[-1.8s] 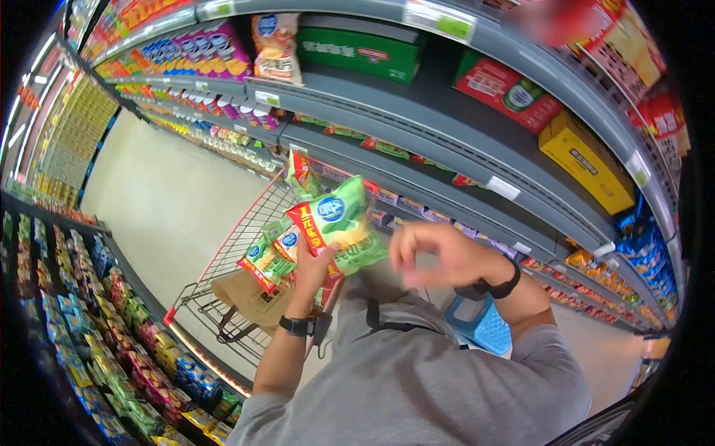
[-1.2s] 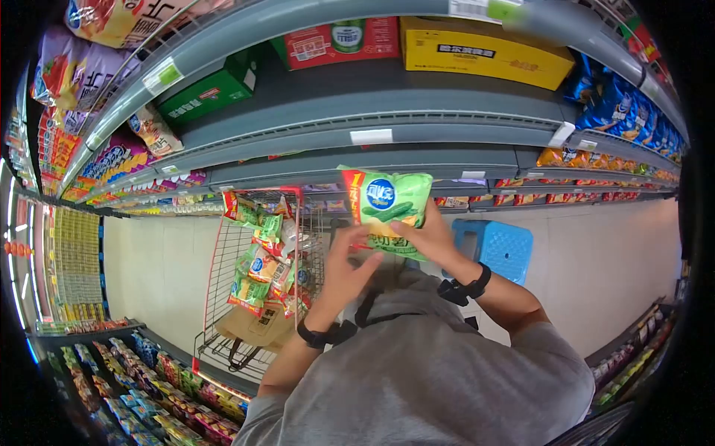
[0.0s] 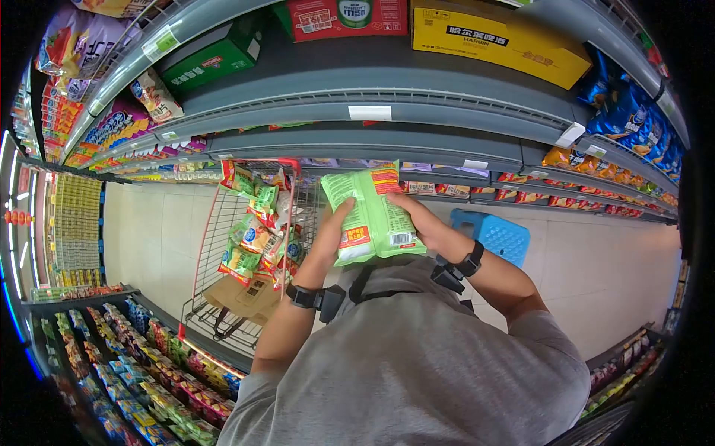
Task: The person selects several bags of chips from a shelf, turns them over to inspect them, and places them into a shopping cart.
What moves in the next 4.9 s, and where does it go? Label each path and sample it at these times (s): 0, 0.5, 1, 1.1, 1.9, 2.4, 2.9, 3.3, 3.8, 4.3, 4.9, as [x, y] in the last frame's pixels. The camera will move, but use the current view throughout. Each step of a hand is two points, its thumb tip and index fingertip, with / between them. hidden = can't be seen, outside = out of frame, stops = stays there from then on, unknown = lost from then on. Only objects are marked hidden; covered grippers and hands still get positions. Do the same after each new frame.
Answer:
green chip bag with red stripe: [372, 214] [342, 202] [313, 181] [306, 179] [289, 171] [288, 164] [292, 165] [297, 160] [233, 173] [212, 139] [219, 136]
left hand: [351, 201]/[356, 194] [312, 201]/[314, 192] [269, 215]/[264, 183] [257, 214]/[253, 184] [235, 210]/[233, 191] [233, 207]/[234, 195] [238, 209]/[237, 200] [245, 204]/[239, 179] [214, 177]/[206, 171] [194, 154]/[188, 146] [206, 140]/[203, 134]
right hand: [388, 195]/[372, 198] [351, 183]/[340, 187] [323, 163]/[315, 168] [315, 158]/[304, 166] [298, 147]/[287, 154] [295, 143]/[286, 151] [299, 145]/[292, 153] [275, 178]/[295, 146] [238, 178]/[246, 156] [214, 147]/[220, 136] [210, 160]/[213, 150]

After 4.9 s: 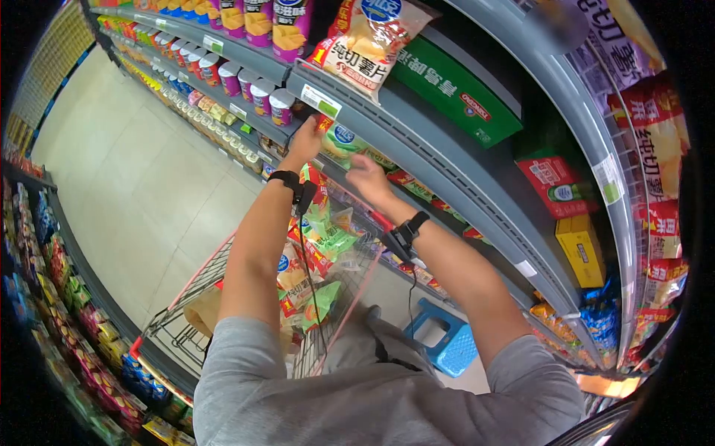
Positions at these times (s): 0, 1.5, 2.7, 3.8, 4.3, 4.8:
green chip bag with red stripe: [316, 192] [335, 229] [532, 345] [508, 340] [494, 329] [441, 291]
left hand: [321, 131]/[320, 119] [331, 256]/[325, 225] [519, 359]/[532, 335] [519, 334]/[510, 333] [501, 328]/[493, 317] [459, 311]/[442, 282]
right hand: [345, 179]/[347, 163] [562, 387]/[559, 387] [533, 352]/[535, 339] [529, 339]/[515, 332] [518, 331]/[505, 322] [452, 314]/[460, 287]

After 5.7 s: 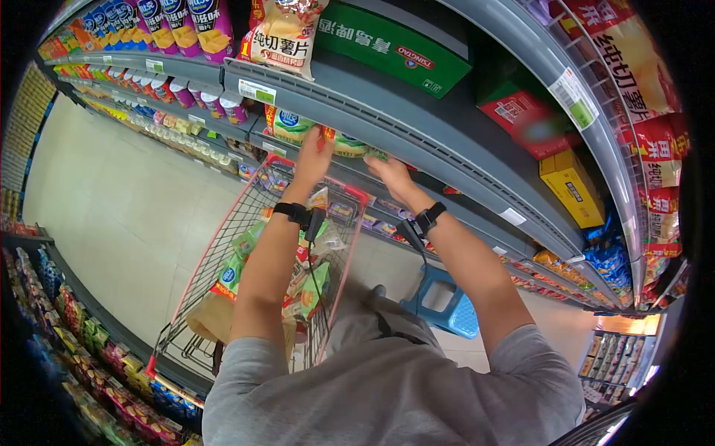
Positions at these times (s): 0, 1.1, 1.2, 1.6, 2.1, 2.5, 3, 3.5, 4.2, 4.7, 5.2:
pink and white chip bag: [277, 262] [277, 262] [277, 262] [278, 261] [328, 286] [497, 294] [527, 311] [518, 322] [504, 301] [522, 325] [513, 317]
left hand: [331, 141]/[325, 128] [294, 291]/[291, 295] [295, 292]/[294, 297] [288, 296]/[286, 297] [337, 319]/[339, 319] [475, 348]/[472, 334] [524, 327]/[527, 292] [519, 329]/[517, 303] [512, 320]/[505, 300] [520, 338]/[511, 311] [515, 320]/[508, 302]
right hand: [366, 160]/[370, 147] [367, 260]/[366, 259] [369, 263]/[368, 262] [394, 270]/[391, 267] [422, 299]/[413, 291] [509, 293]/[494, 280] [534, 323]/[534, 303] [533, 332]/[530, 313] [533, 333]/[545, 303] [544, 334]/[544, 309] [545, 308]/[538, 290]

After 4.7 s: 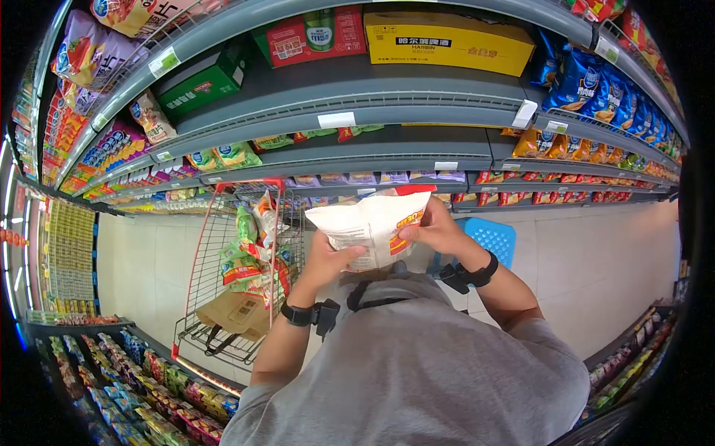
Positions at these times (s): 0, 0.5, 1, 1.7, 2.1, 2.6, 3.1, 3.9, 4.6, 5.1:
pink and white chip bag: [371, 229] [376, 225] [376, 223] [321, 191] [242, 198] [176, 121] [176, 102] stops
green chip bag with red stripe: [246, 225] [246, 225] [246, 225] [246, 225] [246, 225] [246, 225] [246, 225] [239, 224] [232, 218] [317, 201]
left hand: [365, 247]/[352, 216] [360, 226]/[356, 208] [359, 218]/[359, 207] [314, 223]/[300, 198] [232, 202]/[224, 197] [156, 135]/[148, 129] [153, 112]/[150, 105] [248, 226]/[231, 220] [218, 230]/[219, 229] [265, 237]/[282, 214]
right hand: [402, 231]/[392, 194] [408, 193]/[399, 174] [390, 204]/[377, 208] [322, 214]/[331, 182] [259, 206]/[257, 176] [180, 149]/[179, 118] [168, 125]/[170, 96] [231, 192]/[229, 191] [260, 224]/[259, 220] [323, 203]/[324, 188]

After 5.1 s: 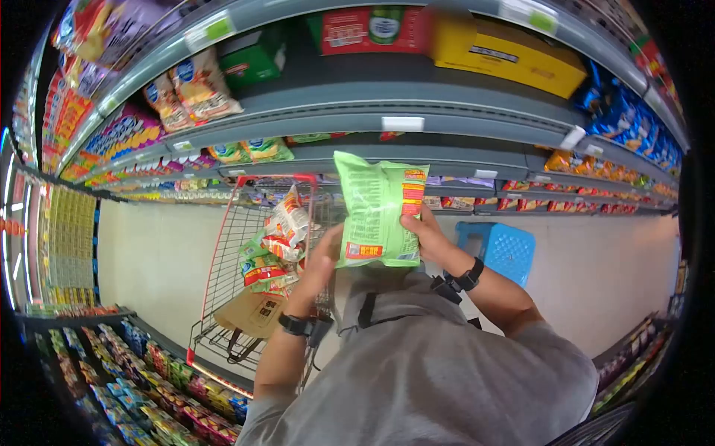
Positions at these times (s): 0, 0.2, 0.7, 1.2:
green chip bag with red stripe: [380, 212] [411, 226] [465, 239] [453, 236]
left hand: [334, 255]/[344, 225] [380, 258]/[376, 213] [462, 225]/[456, 216] [445, 219]/[443, 213]
right hand: [398, 218]/[392, 199] [430, 248]/[433, 207] [491, 230]/[475, 221] [477, 221]/[459, 217]

